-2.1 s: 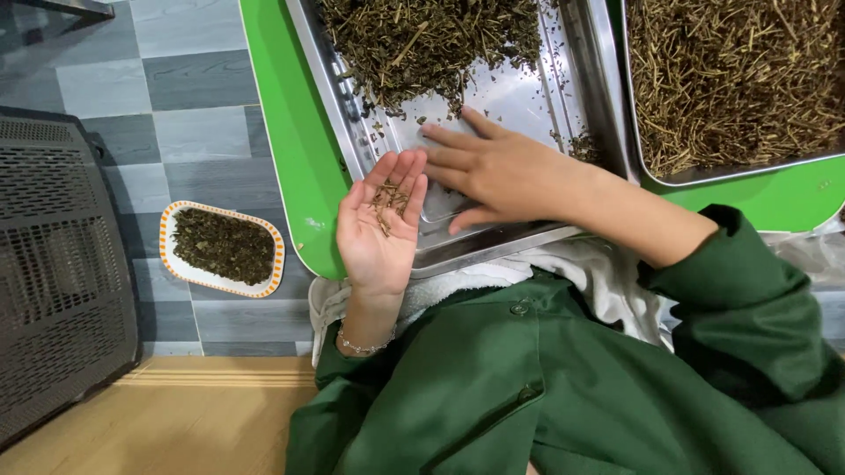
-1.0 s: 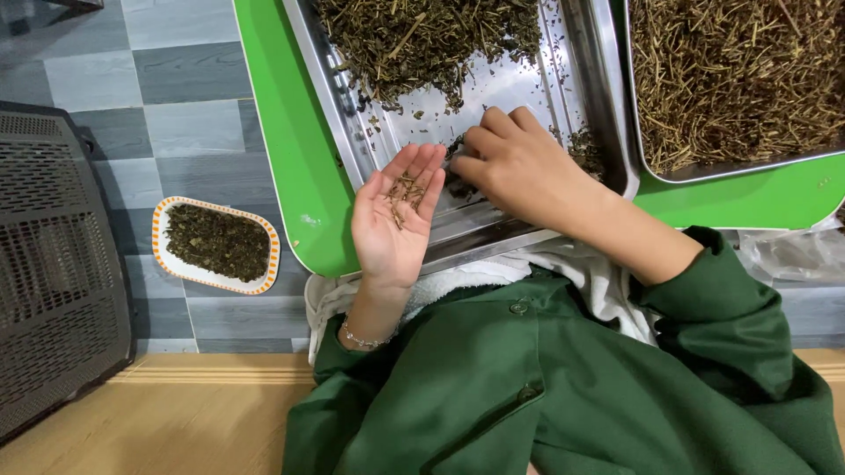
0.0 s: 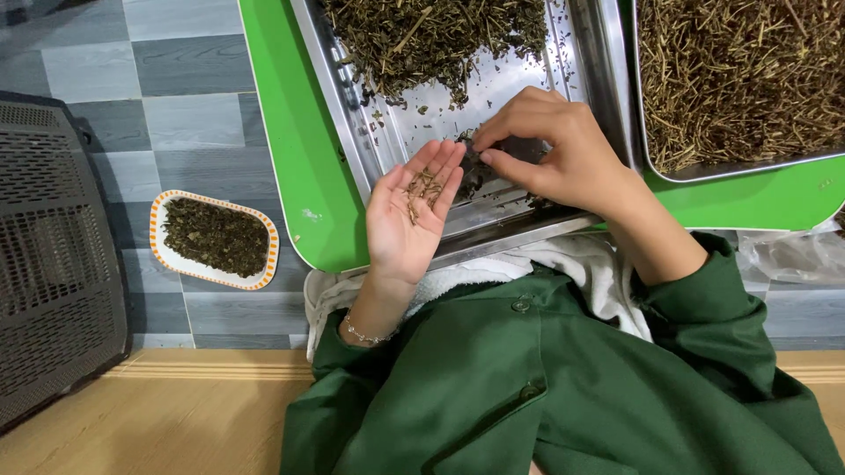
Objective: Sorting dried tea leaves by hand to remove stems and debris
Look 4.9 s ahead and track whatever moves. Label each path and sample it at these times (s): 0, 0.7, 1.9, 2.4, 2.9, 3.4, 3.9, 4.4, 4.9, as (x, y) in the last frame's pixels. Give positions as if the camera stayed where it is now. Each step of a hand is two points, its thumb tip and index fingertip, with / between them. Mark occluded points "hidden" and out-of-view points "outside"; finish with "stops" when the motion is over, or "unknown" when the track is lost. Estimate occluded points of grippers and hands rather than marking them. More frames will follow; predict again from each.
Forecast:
small bunch of dried tea stems: (421, 189) (416, 189) (419, 189) (437, 199) (433, 196) (432, 194) (431, 191) (434, 193) (445, 200)
left hand: (401, 167)/(436, 144) (395, 167)/(431, 142) (396, 168)/(432, 146) (415, 175)/(450, 159) (414, 170)/(453, 153) (411, 170)/(451, 150) (410, 167)/(450, 149) (413, 168)/(452, 149) (429, 172)/(467, 159)
right hand: (480, 155)/(474, 149) (483, 155)/(485, 151) (511, 138)/(509, 135) (456, 195)/(452, 179) (524, 120)/(513, 112) (508, 129)/(513, 121) (498, 129)/(515, 126) (515, 120)/(524, 108) (468, 182)/(463, 177)

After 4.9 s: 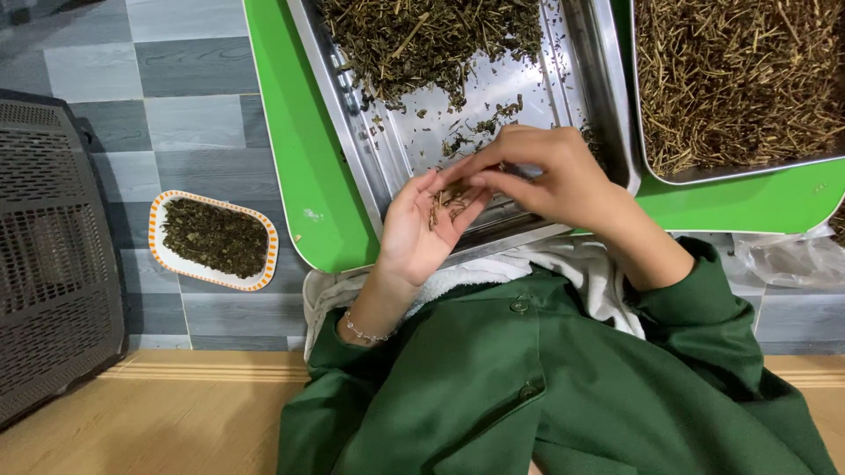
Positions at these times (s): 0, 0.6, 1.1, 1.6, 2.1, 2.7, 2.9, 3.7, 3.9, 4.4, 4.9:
small bunch of dried tea stems: (445, 201) (440, 196) (438, 193) (434, 190) (432, 190) (431, 189) (430, 190) (441, 195) (421, 189) stops
left hand: (430, 173)/(467, 161) (424, 168)/(466, 156) (420, 168)/(463, 153) (413, 169)/(455, 150) (410, 169)/(452, 150) (408, 168)/(450, 148) (408, 168)/(450, 148) (418, 171)/(451, 155) (398, 169)/(435, 145) (400, 169)/(437, 147) (395, 170)/(431, 144)
right hand: (468, 182)/(464, 177) (562, 87)/(558, 92) (512, 131)/(513, 120) (517, 131)/(507, 122) (506, 135)/(507, 128) (528, 108)/(529, 106) (532, 104)/(530, 98) (479, 161)/(467, 147) (489, 146)/(481, 134) (489, 150)/(490, 145) (499, 142)/(505, 140)

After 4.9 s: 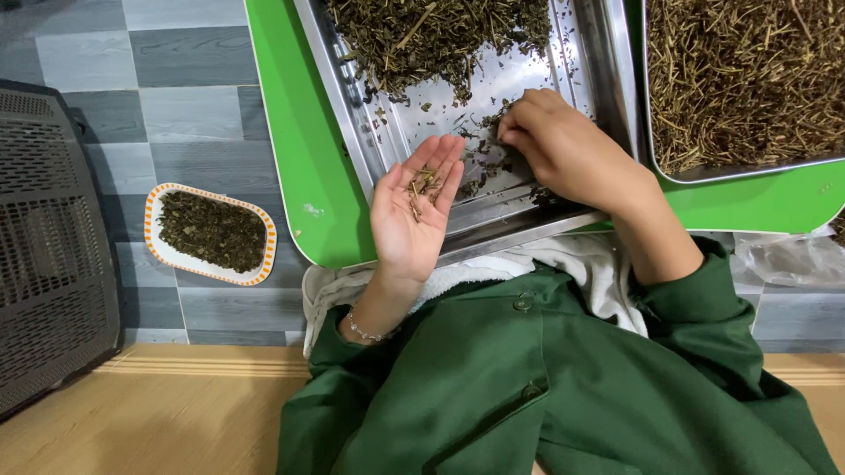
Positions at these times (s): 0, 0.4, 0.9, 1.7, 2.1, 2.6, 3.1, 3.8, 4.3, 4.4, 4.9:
small bunch of dried tea stems: (422, 183) (424, 184) (410, 187) (422, 187) (383, 191) (381, 194) (393, 192) (434, 180) (400, 168) (402, 169) (408, 178)
left hand: (398, 165)/(435, 138) (398, 165)/(436, 138) (382, 171)/(420, 140) (398, 166)/(435, 142) (355, 173)/(392, 140) (351, 175)/(387, 144) (365, 172)/(403, 144) (415, 153)/(454, 124) (372, 148)/(409, 117) (373, 148)/(410, 119) (387, 153)/(421, 123)
right hand: (505, 138)/(511, 135) (477, 160)/(481, 162) (470, 157)/(476, 161) (466, 152)/(453, 146) (472, 166)/(462, 156) (473, 158)/(469, 153) (465, 166)/(467, 159) (452, 179)/(451, 165) (475, 155)/(480, 149) (476, 153)/(482, 147) (414, 177)/(407, 172)

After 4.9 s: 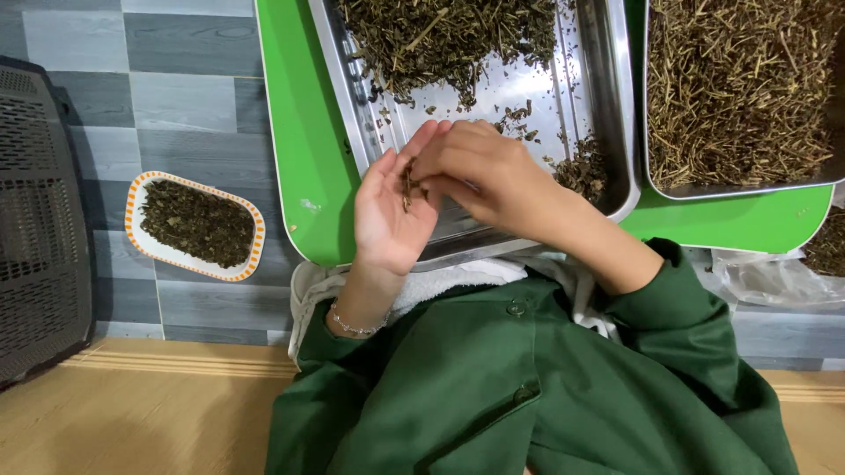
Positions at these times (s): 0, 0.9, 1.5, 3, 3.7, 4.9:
left hand: (392, 155)/(427, 127) (379, 151)/(417, 120) (383, 148)/(421, 125) (384, 148)/(421, 124) (390, 147)/(429, 126) (407, 157)/(444, 146)
right hand: (420, 179)/(414, 173) (450, 168)/(449, 162) (475, 138)/(479, 129) (481, 120)/(482, 110) (502, 123)/(497, 124) (515, 118)/(520, 103)

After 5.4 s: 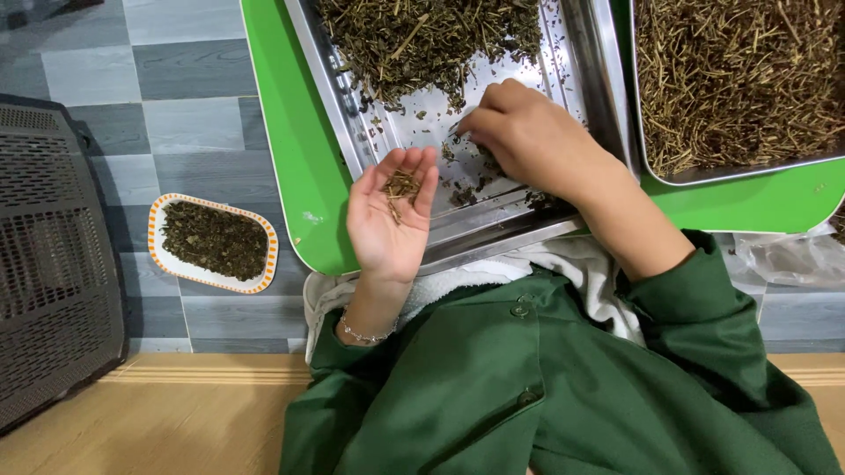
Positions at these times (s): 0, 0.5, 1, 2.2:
right hand: (468, 131)/(466, 124) (465, 140)/(477, 131) (460, 141)/(465, 138) (456, 189)/(453, 192)

